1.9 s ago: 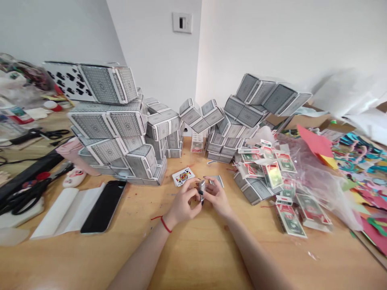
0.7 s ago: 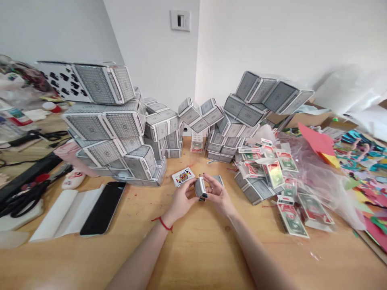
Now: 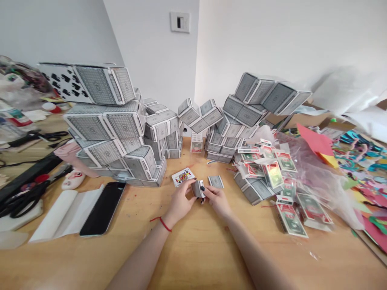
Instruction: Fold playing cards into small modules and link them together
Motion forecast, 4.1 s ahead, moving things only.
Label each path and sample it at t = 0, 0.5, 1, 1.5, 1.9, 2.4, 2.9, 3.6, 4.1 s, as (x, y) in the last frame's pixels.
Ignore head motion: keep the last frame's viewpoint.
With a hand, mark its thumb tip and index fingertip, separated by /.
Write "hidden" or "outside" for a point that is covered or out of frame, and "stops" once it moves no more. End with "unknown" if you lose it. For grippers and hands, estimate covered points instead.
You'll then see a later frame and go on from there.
folded grey-backed card module: (199, 189) (199, 191) (196, 188) (198, 190) (195, 193) (197, 191) (199, 187) (204, 192) (207, 179)
left hand: (198, 197)/(197, 182) (196, 198)/(199, 184) (193, 195)/(195, 180) (197, 198)/(200, 182) (195, 190)/(195, 191) (191, 188)/(192, 190) (195, 189)/(193, 194) (199, 194)/(199, 201) (190, 188)/(190, 186)
right hand: (204, 189)/(197, 190) (203, 190)/(200, 195) (199, 197)/(196, 186) (202, 194)/(200, 192) (198, 196)/(198, 194) (201, 193)/(200, 194) (203, 190)/(202, 190) (208, 184)/(210, 193) (216, 184)/(218, 176)

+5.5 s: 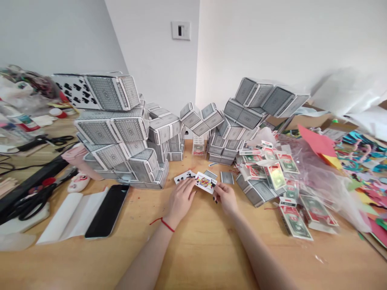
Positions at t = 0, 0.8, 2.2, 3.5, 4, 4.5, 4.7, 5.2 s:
colourful face playing card: (206, 183) (207, 187) (202, 190) stops
black spades number playing card: (184, 176) (205, 183) (201, 191) (202, 192) (200, 195) (199, 196) (200, 196) (200, 192)
left hand: (193, 192)/(198, 183) (202, 197)/(206, 192) (194, 190)/(195, 185) (197, 192)/(200, 189) (197, 193)/(195, 193) (194, 190)/(195, 195) (194, 190)/(194, 199) (195, 189)/(196, 194)
right hand: (214, 186)/(213, 188) (211, 188)/(207, 186) (208, 190)/(206, 190) (209, 191)/(208, 192) (207, 193)/(208, 195) (205, 194)/(208, 196) (205, 194)/(206, 195) (207, 192)/(203, 189)

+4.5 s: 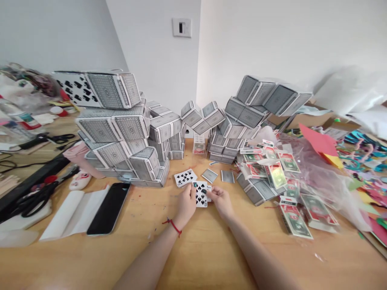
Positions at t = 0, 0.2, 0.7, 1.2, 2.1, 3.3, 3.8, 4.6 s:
colourful face playing card: (201, 193) (202, 193) (202, 190) (203, 189) (206, 188) (197, 192) (191, 190) (200, 188)
black spades number playing card: (200, 194) (201, 195) (201, 191) (201, 189) (205, 189) (202, 204) (195, 201) (201, 190)
left hand: (194, 188)/(196, 193) (195, 188)/(195, 197) (195, 188)/(197, 192) (197, 188)/(199, 190) (203, 192)/(204, 197) (206, 192)/(206, 188) (199, 186)/(199, 187) (193, 186)/(192, 182)
right hand: (206, 192)/(208, 194) (205, 192)/(206, 193) (207, 191)/(203, 187) (208, 190)/(206, 188) (210, 191)/(209, 192) (202, 195)/(206, 197) (197, 199)/(195, 207) (206, 192)/(206, 178)

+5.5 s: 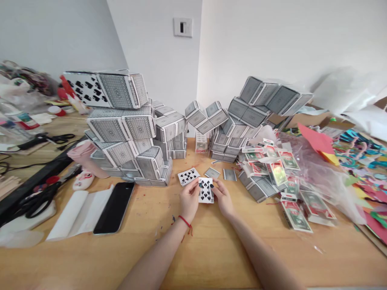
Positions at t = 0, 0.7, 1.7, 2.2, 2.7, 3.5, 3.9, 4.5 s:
colourful face playing card: (206, 189) (206, 193) (204, 194) (206, 195) (206, 192) (204, 189) (202, 197) (201, 198)
left hand: (200, 186)/(199, 178) (200, 187)/(202, 185) (202, 186)/(205, 186) (206, 191)/(209, 190) (203, 187)/(205, 185) (198, 186)/(200, 181) (196, 186)/(198, 187) (197, 186)/(199, 186)
right hand: (212, 187)/(211, 181) (210, 187)/(210, 186) (208, 189)/(207, 192) (207, 192)/(207, 195) (211, 187)/(211, 190) (210, 187)/(208, 186) (206, 190)/(204, 190) (206, 192)/(203, 190)

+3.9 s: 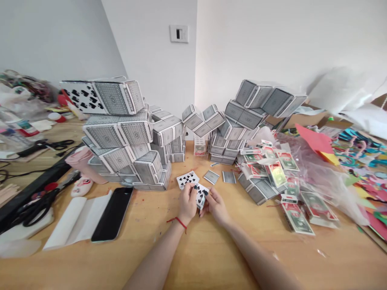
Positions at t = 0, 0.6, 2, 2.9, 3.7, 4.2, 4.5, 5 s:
colourful face playing card: (201, 201) (201, 202) (200, 202) (199, 200) (201, 191) (201, 190) (206, 195) (210, 191)
left hand: (195, 190)/(197, 190) (196, 190)/(198, 190) (202, 190)/(206, 193) (203, 191)/(204, 192) (195, 188)/(196, 181) (195, 189)/(197, 178) (198, 189)/(201, 184) (199, 191)/(202, 183)
right hand: (206, 193)/(204, 194) (205, 196)/(202, 194) (204, 198)/(200, 202) (202, 197)/(198, 201) (205, 192)/(206, 192) (207, 192)/(203, 188) (210, 193)/(206, 190) (213, 190)/(209, 186)

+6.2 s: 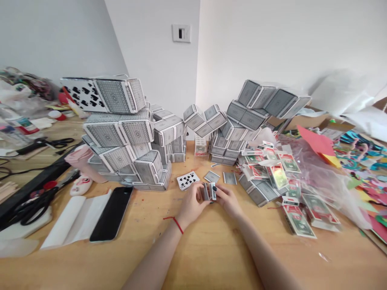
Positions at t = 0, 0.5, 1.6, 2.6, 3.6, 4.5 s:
left hand: (210, 202)/(206, 189) (210, 204)/(209, 186) (210, 205)/(209, 187) (207, 199)/(208, 187) (203, 200)/(205, 185) (201, 201)/(207, 186)
right hand: (215, 190)/(210, 185) (213, 192)/(207, 186) (210, 194)/(205, 189) (209, 201)/(211, 180) (209, 195)/(203, 189) (209, 196)/(208, 203)

